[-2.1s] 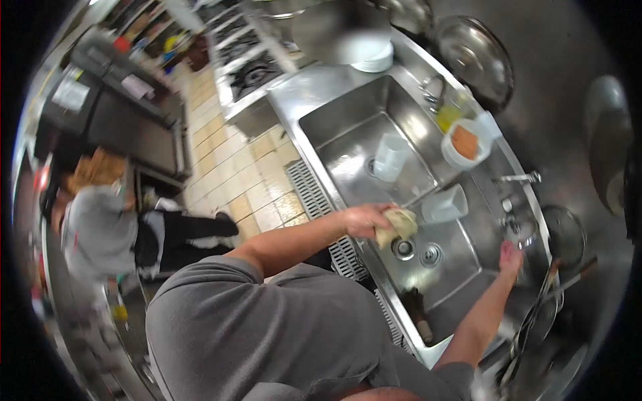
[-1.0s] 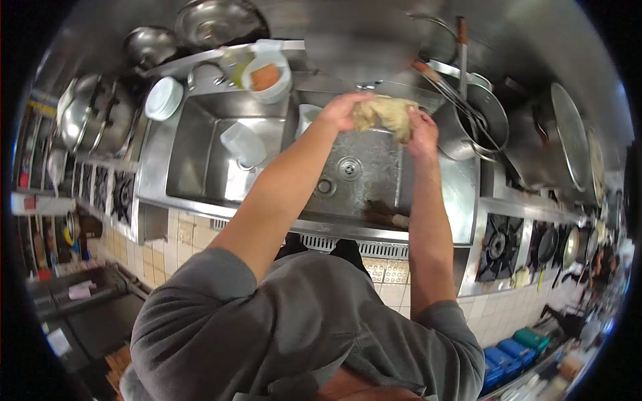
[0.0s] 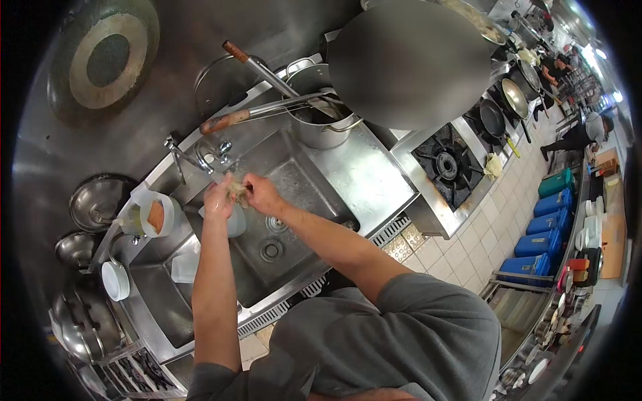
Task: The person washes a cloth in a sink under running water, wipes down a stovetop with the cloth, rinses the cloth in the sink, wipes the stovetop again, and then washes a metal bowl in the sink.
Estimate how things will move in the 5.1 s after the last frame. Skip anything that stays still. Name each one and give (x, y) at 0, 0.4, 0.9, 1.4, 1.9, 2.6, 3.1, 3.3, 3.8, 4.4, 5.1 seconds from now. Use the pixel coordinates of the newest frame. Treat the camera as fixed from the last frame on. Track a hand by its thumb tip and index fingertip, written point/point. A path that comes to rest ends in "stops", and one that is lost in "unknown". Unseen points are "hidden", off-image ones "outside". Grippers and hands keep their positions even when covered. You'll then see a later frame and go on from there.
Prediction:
pale yellow cloth: (238, 191) (232, 187) (261, 193) (240, 190) (270, 189) (247, 194) (244, 196) (254, 191) (250, 168) (242, 210) (231, 203)
left hand: (227, 178)/(224, 177) (210, 178)/(209, 176) (246, 185)/(237, 173) (204, 173)/(214, 172) (234, 186)/(245, 185) (219, 186)/(220, 190) (208, 172)/(208, 168) (220, 169)/(221, 157) (257, 193)/(251, 187) (218, 195)/(220, 198) (223, 175)/(229, 173)
right hand: (245, 191)/(247, 186) (254, 168)/(253, 167) (236, 167)/(236, 170) (269, 181)/(271, 176) (229, 192)/(235, 193) (273, 171)/(270, 168) (235, 181)/(231, 177) (230, 176)/(230, 174) (253, 134)/(248, 136) (249, 190)/(243, 195) (227, 219)/(222, 213)

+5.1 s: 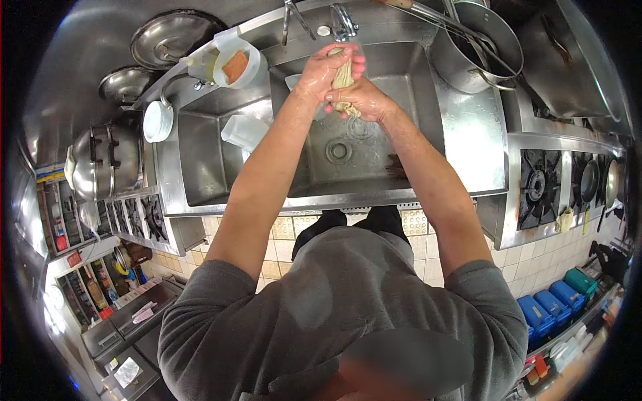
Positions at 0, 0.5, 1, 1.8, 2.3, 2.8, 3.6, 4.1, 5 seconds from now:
pale yellow cloth: (343, 82) (341, 102) (375, 65) (346, 80) (363, 65) (378, 87) (347, 78) (340, 76) (349, 86)
left hand: (350, 49)/(355, 51) (350, 72)/(350, 73) (378, 51)/(370, 44) (330, 69)/(331, 65) (322, 74)/(324, 75) (371, 64)/(368, 56) (358, 69)/(357, 65) (322, 68)/(329, 59) (349, 63)/(352, 58)
right hand: (329, 97)/(325, 88) (333, 117)/(339, 105) (395, 58)/(395, 51) (346, 47)/(352, 41) (378, 31)/(380, 37) (357, 52)/(358, 51) (336, 50)/(333, 47) (386, 70)/(387, 71) (356, 62)/(353, 54)

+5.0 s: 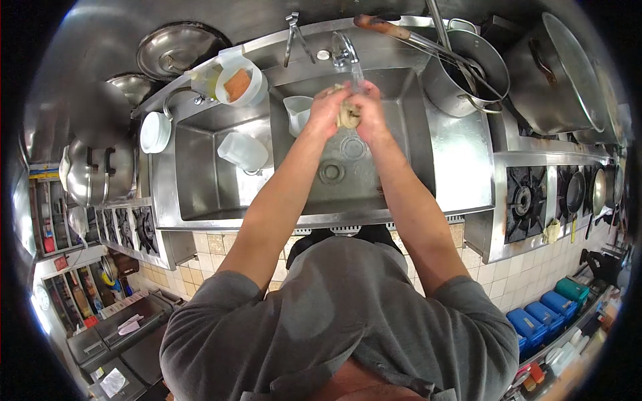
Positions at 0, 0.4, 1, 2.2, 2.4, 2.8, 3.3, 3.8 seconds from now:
pale yellow cloth: (347, 110) (375, 90) (368, 98) (300, 172) (243, 190) (215, 281) (204, 303) (183, 310)
chrome gooseneck faucet: (345, 48) (345, 48) (345, 48) (345, 48) (345, 48) (362, 54) (335, 53) (335, 53)
left hand: (349, 89)/(351, 84) (384, 68)/(386, 55) (376, 79)/(380, 75) (274, 145)/(286, 157) (211, 175)/(224, 180) (190, 285)/(199, 283) (198, 307)/(197, 299) (184, 320)/(180, 315)
right hand: (355, 88)/(352, 80) (362, 93)/(360, 82) (354, 97)/(352, 82) (348, 141)/(347, 135) (363, 97)/(355, 96) (357, 44)/(352, 49) (246, 204)/(239, 194) (175, 298)/(177, 297)

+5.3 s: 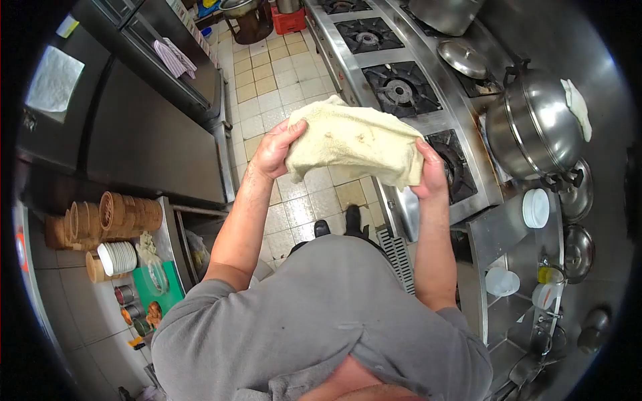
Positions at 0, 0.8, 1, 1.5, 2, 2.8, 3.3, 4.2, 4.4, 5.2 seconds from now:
pale yellow cloth: (353, 143) (276, 62) (276, 36) (318, 29) (341, 84) (437, 218) (478, 201) (481, 180) (481, 178) (410, 39)
left hand: (302, 123)/(318, 116) (233, 62)/(231, 56) (229, 40)/(230, 40) (314, 27)/(321, 30) (354, 65)/(360, 66) (408, 139)/(416, 135) (340, 114)/(342, 107) (270, 132)/(271, 133) (267, 123)/(268, 125) (235, 103)/(234, 110)
right hand: (424, 139)/(404, 130) (337, 45)/(340, 37) (323, 32)/(325, 26) (307, 26)/(309, 26) (362, 87)/(360, 89) (439, 220)/(455, 224) (462, 206)/(474, 200) (484, 179)/(485, 188) (481, 184)/(484, 188) (406, 41)/(410, 47)

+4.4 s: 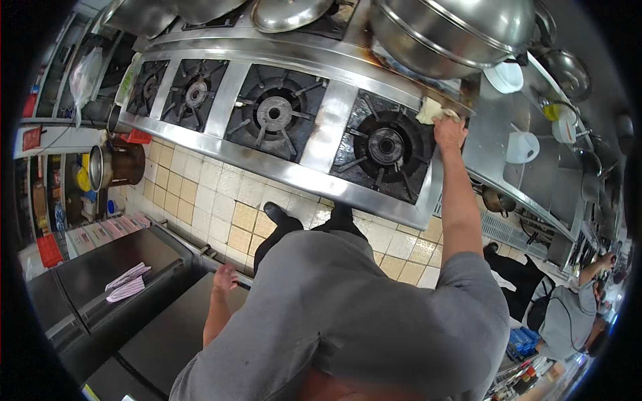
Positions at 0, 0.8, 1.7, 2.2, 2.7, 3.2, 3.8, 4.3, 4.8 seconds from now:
pale yellow cloth: (433, 111) (223, 52) (146, 56) (135, 61) (130, 72) (183, 42) (118, 58) (147, 57) (159, 56)
left hand: (230, 269)/(232, 265) (196, 273)/(201, 274) (115, 206)/(119, 207) (113, 208)/(116, 208) (96, 161)/(99, 163) (92, 180)/(94, 181) (90, 168)/(93, 168) (96, 187)/(100, 187) (93, 193)/(96, 197)
right hand: (439, 120)/(444, 117) (221, 61)/(232, 58) (139, 62)/(145, 59) (133, 62)/(135, 61) (131, 72)/(132, 65) (179, 34)/(187, 45) (117, 57)/(122, 53) (145, 61)/(150, 58) (157, 61)/(160, 58)

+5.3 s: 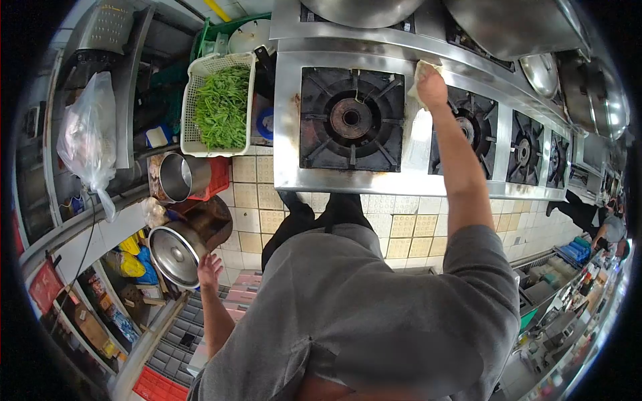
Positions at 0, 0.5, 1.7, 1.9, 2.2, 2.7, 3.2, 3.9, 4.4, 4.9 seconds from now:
pale yellow cloth: (423, 78) (415, 107) (297, 186) (370, 186) (463, 188) (528, 193) (503, 182) (513, 104) (505, 150) (509, 150)
left hand: (208, 257)/(210, 253) (243, 263)/(241, 257) (271, 319)/(267, 314) (271, 315)/(267, 309) (310, 305)/(304, 298) (347, 301)/(340, 293) (345, 286)/(341, 281) (393, 286)/(388, 281) (408, 283)/(402, 279) (403, 285)/(397, 281)
right hand: (420, 75)/(421, 70) (419, 123)/(407, 104) (304, 201)/(289, 190) (370, 204)/(359, 191) (459, 205)/(457, 192) (522, 204)/(527, 192) (497, 195)/(500, 180) (507, 116)/(510, 101) (502, 167)/(502, 153) (504, 165)/(506, 151)

